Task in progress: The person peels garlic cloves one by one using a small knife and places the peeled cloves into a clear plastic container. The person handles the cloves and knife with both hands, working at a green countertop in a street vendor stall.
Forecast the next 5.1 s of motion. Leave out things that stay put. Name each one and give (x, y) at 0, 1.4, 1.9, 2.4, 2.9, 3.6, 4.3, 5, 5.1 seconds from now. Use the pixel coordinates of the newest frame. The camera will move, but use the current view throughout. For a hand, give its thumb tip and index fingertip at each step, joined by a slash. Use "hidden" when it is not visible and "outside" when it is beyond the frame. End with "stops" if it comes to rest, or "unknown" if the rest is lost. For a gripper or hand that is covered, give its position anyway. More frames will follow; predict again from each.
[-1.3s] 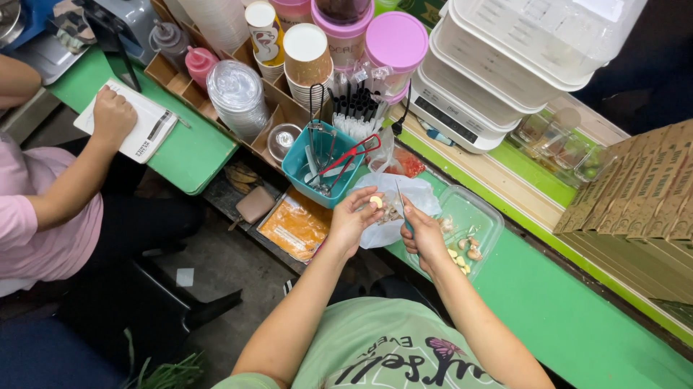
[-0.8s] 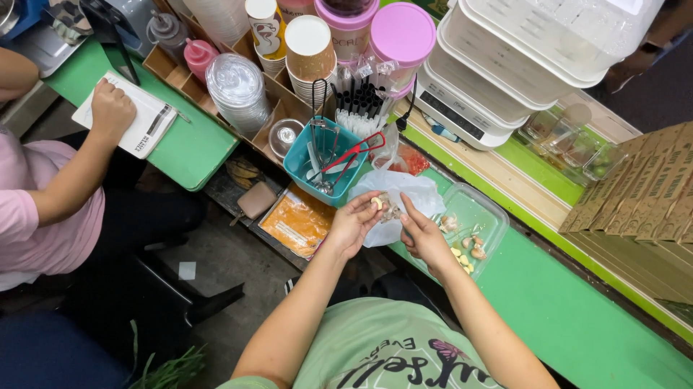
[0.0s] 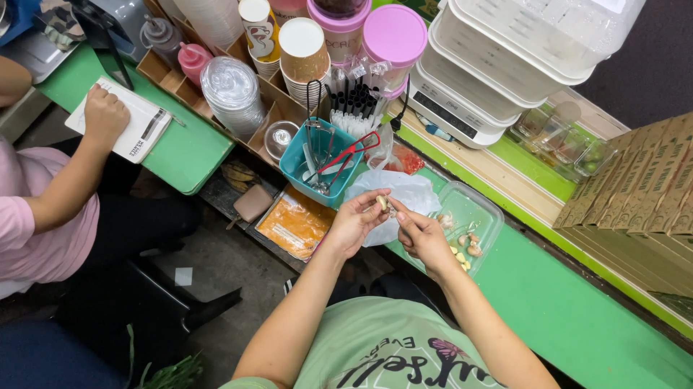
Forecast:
small knife with blue handle: (403, 217) (403, 210) (400, 212) (522, 251) (528, 266) (518, 236) (491, 250) (415, 223) (408, 219)
garlic clove: (381, 202) (376, 198) (370, 211) (453, 269) hidden hidden hidden hidden hidden
garlic clove: hidden hidden hidden hidden (469, 239) (489, 231) (463, 240) (401, 217) (398, 215)
left hand: (383, 202)/(387, 188) (376, 200)/(378, 182) (377, 215)/(371, 205) (462, 277)/(452, 263) (473, 251)/(464, 241) (490, 229)/(487, 224) (465, 243)/(467, 244) (401, 218)/(406, 220) (396, 214)/(400, 222)
right hand: (400, 212)/(391, 198) (400, 209)/(392, 193) (400, 215)/(393, 208) (521, 239)/(507, 238) (526, 252)/(514, 251) (520, 244)/(508, 222) (493, 258)/(480, 238) (416, 229)/(410, 212) (410, 227)/(404, 210)

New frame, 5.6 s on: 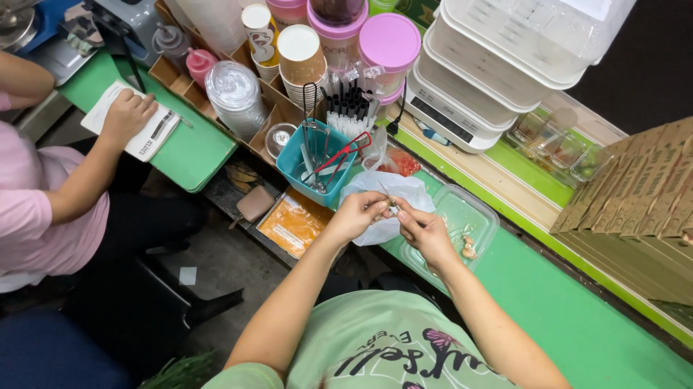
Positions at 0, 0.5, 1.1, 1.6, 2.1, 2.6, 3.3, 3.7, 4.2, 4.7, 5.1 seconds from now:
small knife with blue handle: (402, 212) (396, 210) (390, 210) (386, 209) (391, 208) (394, 214) (394, 218) (391, 217) (396, 218) (400, 214) (389, 209)
garlic clove: (393, 209) (379, 204) (370, 203) (379, 206) (385, 208) (386, 210) (372, 206) (380, 203) (386, 202) (378, 198) (377, 196)
left hand: (386, 202)/(392, 201) (385, 210)/(386, 195) (368, 203)/(373, 194) (377, 199)/(379, 197) (383, 202)/(384, 201) (383, 204)/(385, 194) (376, 210)/(373, 194) (384, 211)/(378, 195) (390, 210)/(382, 196) (382, 206)/(378, 190) (379, 201)/(376, 187)
right hand: (399, 213)/(394, 198) (396, 206)/(391, 195) (390, 208)/(388, 197) (383, 213)/(379, 194) (392, 214)/(391, 198) (396, 212)/(390, 200) (391, 212)/(388, 198) (382, 214)/(379, 193) (391, 215)/(387, 197) (400, 209)/(394, 195) (389, 209)/(383, 193)

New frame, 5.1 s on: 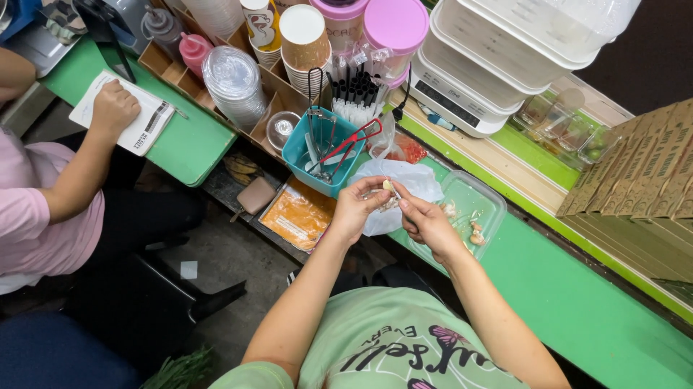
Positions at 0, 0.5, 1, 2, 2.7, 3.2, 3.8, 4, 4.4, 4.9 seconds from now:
small knife with blue handle: (402, 200) (404, 200) (408, 197) (398, 204) (399, 207) (405, 201) (404, 199) (408, 195) (447, 191) (528, 232)
garlic clove: (388, 186) (391, 185) (386, 181) (376, 192) (379, 190) (382, 191) (371, 206) (383, 205) (391, 221) (445, 247)
left hand: (390, 191)/(386, 177) (393, 190)/(390, 175) (391, 186)/(390, 171) (377, 193)/(378, 181) (383, 193)/(381, 183) (383, 194)/(383, 180) (373, 209)/(371, 198) (380, 210)/(379, 199) (399, 226)/(394, 215) (456, 253)/(442, 243)
right hand: (402, 200)/(394, 183) (406, 197)/(398, 183) (411, 195)/(404, 182) (395, 205)/(393, 188) (395, 208)/(389, 191) (408, 200)/(400, 187) (392, 208)/(390, 206) (392, 207)/(394, 206) (435, 205)/(428, 197) (514, 236)/(509, 234)

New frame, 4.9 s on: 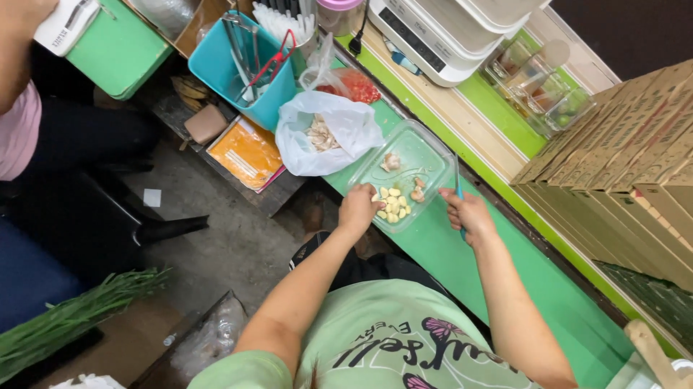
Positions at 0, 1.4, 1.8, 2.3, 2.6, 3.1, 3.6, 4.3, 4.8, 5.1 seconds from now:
small knife with blue handle: (459, 191) (449, 174) (441, 180) (407, 171) (381, 169) (343, 131) (319, 135) (321, 135) (321, 135) (299, 131)
garlic clove: hidden (436, 165) (426, 168) (393, 160) (365, 147) (305, 136) stops
left hand: (385, 205)/(374, 194) (438, 167)/(428, 157) (428, 173)/(419, 161) (395, 165)/(386, 152) (362, 147)/(364, 135) (307, 139)/(313, 124) (298, 129)/(306, 123) (301, 125)/(311, 124) (306, 125)/(313, 120) (299, 124)/(306, 120)
right hand: (443, 193)/(440, 192) (449, 181)/(443, 162) (440, 185)/(433, 165) (405, 172)/(398, 154) (382, 161)/(372, 146) (344, 129)/(341, 121) (317, 135)/(315, 131) (305, 136)/(309, 138) (303, 134)/(308, 134) (297, 135)/(299, 114)

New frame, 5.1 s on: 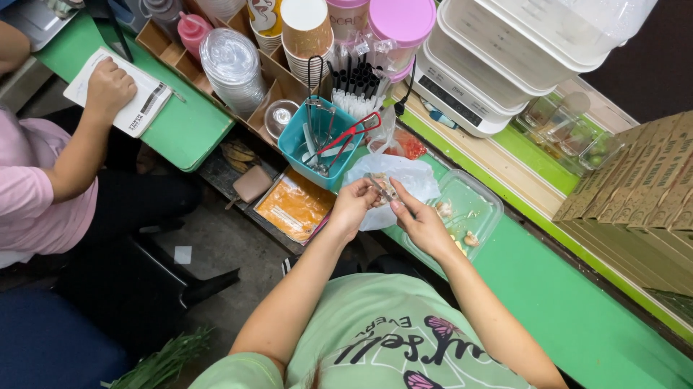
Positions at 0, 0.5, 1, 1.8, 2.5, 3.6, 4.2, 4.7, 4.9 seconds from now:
garlic clove: (382, 193) (383, 193) (388, 189) (391, 190) (371, 190) (380, 181) (376, 180) (369, 186) (373, 180)
left hand: (379, 187)/(383, 183) (380, 188)/(383, 184) (382, 184)/(387, 182) (388, 184)/(393, 178) (373, 192)/(373, 180) (383, 186)/(378, 175) (376, 181)/(375, 168) (371, 185)/(369, 175) (374, 183)/(372, 173)
right hand: (393, 201)/(389, 182) (396, 200)/(391, 182) (401, 199)/(393, 186) (407, 193)/(392, 186) (391, 194)/(386, 189) (390, 196)/(385, 178) (396, 188)/(387, 174) (390, 193)/(387, 178) (388, 198)/(383, 178)

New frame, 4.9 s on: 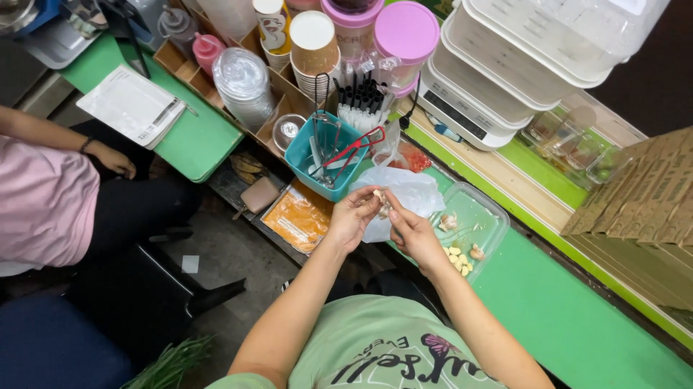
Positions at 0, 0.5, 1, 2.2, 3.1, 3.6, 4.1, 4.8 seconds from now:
small knife with blue handle: (393, 213) (394, 206) (398, 207) (402, 203) (402, 207) (398, 213) (397, 216) (520, 260)
garlic clove: (378, 194) (384, 196) (387, 191) (392, 191) (387, 190) (374, 202) (367, 211) (446, 255)
left hand: (379, 197)/(377, 187) (385, 193)/(382, 184) (388, 192)/(386, 183) (389, 195)/(390, 184) (383, 189)/(386, 177) (373, 199)/(375, 193) (366, 207)/(369, 201) (450, 260)/(446, 256)
right hand: (392, 212)/(388, 193) (392, 206)/(387, 187) (401, 205)/(394, 192) (401, 203)/(399, 185) (403, 197)/(395, 185) (398, 202)/(390, 198) (394, 214)/(389, 200) (519, 249)/(506, 245)

